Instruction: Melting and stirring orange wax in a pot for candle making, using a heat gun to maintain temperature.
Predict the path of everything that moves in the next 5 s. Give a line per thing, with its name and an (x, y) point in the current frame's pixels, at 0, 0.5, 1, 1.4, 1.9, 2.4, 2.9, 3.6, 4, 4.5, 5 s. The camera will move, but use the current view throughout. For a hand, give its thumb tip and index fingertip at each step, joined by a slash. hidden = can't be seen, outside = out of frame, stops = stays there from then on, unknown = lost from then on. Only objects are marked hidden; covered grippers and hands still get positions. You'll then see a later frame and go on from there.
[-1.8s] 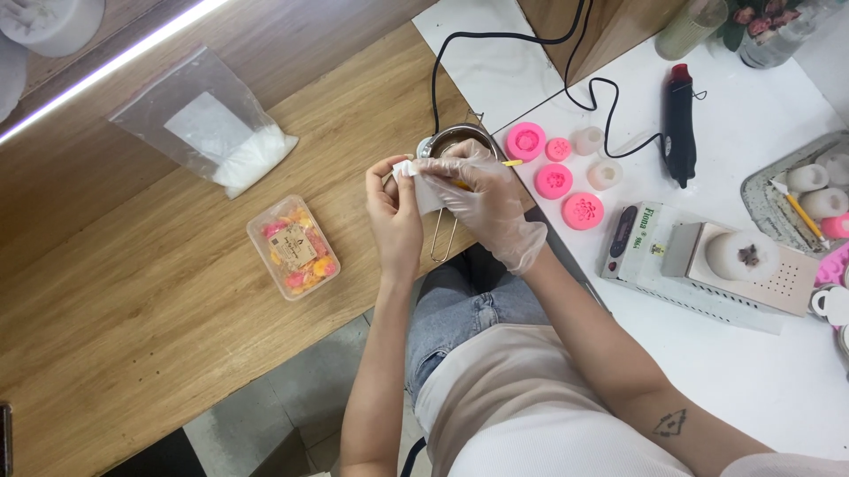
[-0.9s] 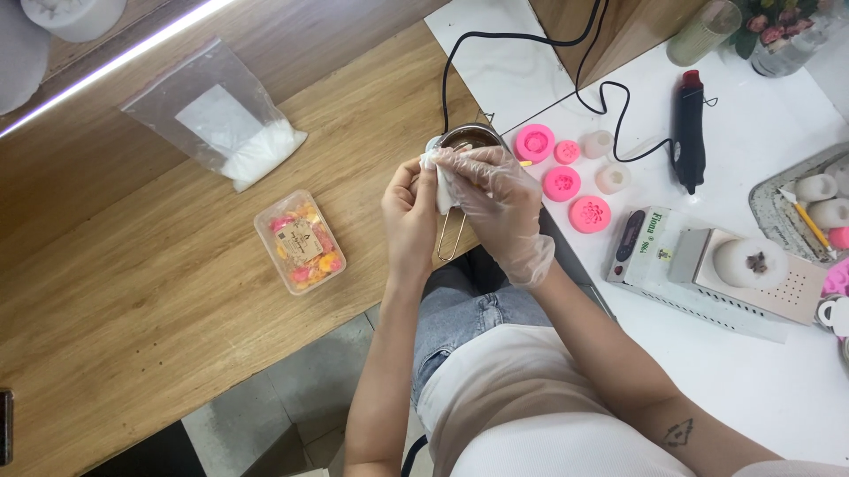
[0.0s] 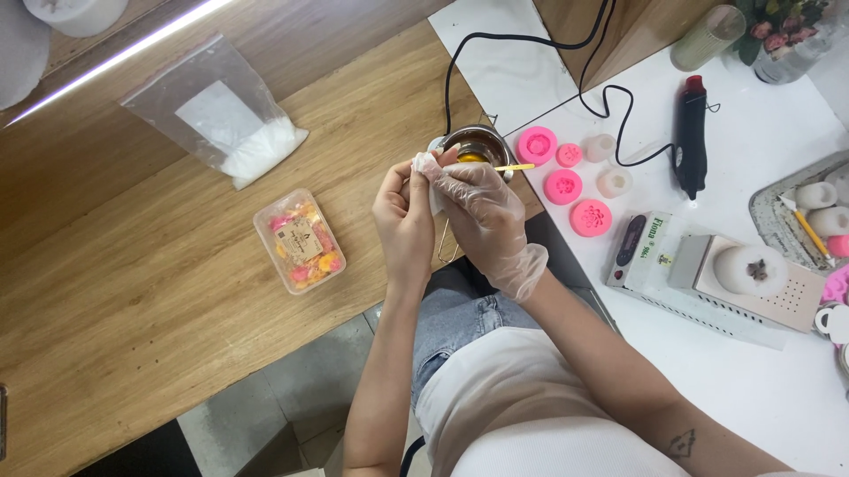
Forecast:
white paper tissue: (430, 179) (442, 176) (472, 190) (572, 311) (583, 314) (582, 316) (582, 323) (573, 317) (566, 316) (559, 262) (553, 239)
left hand: (421, 165)/(435, 161) (427, 169)/(441, 159) (451, 180)/(452, 158) (548, 260)/(541, 232) (562, 262)/(549, 237) (561, 264)/(541, 239) (562, 268)/(545, 242) (557, 260)/(541, 233) (550, 259)/(537, 234) (532, 232)/(501, 213) (540, 239)/(514, 272)
right hand: (441, 190)/(433, 166) (458, 173)/(449, 144) (501, 169)/(488, 151) (603, 244)/(574, 213) (590, 272)/(580, 239) (582, 273)/(582, 245) (588, 280)/(596, 254) (582, 276)/(590, 249) (568, 276)/(581, 249) (599, 237)/(565, 205) (555, 239)/(569, 229)

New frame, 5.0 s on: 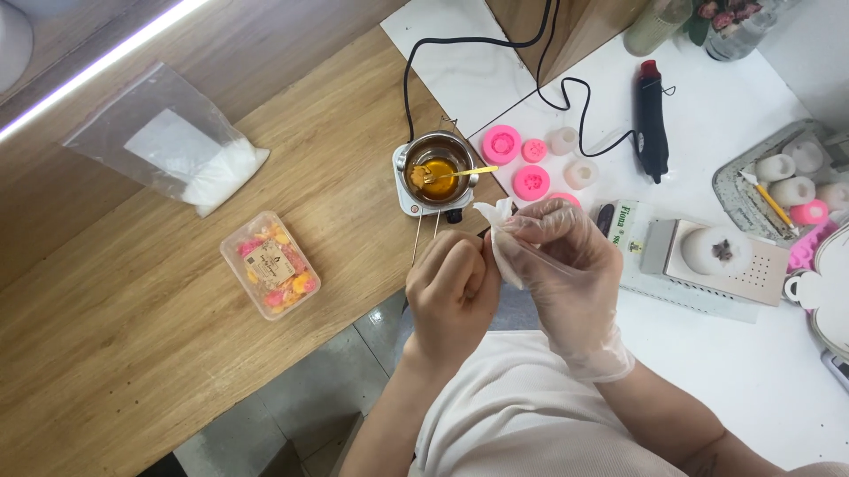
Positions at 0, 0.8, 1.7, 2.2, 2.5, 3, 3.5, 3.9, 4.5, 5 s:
white paper tissue: (503, 241) (508, 221) (462, 194) (384, 251) (396, 250) (418, 242) (409, 236) (349, 234) (326, 241) (343, 243)
gold stirring spoon: (463, 174) (463, 174) (463, 174) (463, 174) (463, 174) (443, 172) (433, 173) (433, 176) (415, 177) (418, 172)
left hand: (490, 243)/(465, 279) (494, 234)/(472, 262) (449, 196)/(468, 178) (370, 250)/(388, 250) (384, 246)/(399, 246) (409, 235)/(430, 240) (414, 233)/(421, 241) (341, 235)/(353, 226) (330, 232)/(330, 255) (341, 230)/(349, 257)
right hand: (505, 241)/(518, 231) (538, 208)/(546, 208) (492, 200)/(497, 197) (511, 167)/(516, 161) (486, 168)/(501, 155) (468, 172)/(476, 161) (467, 166)/(465, 160) (471, 166)/(465, 160) (457, 160)/(450, 153) (453, 147)/(453, 156)

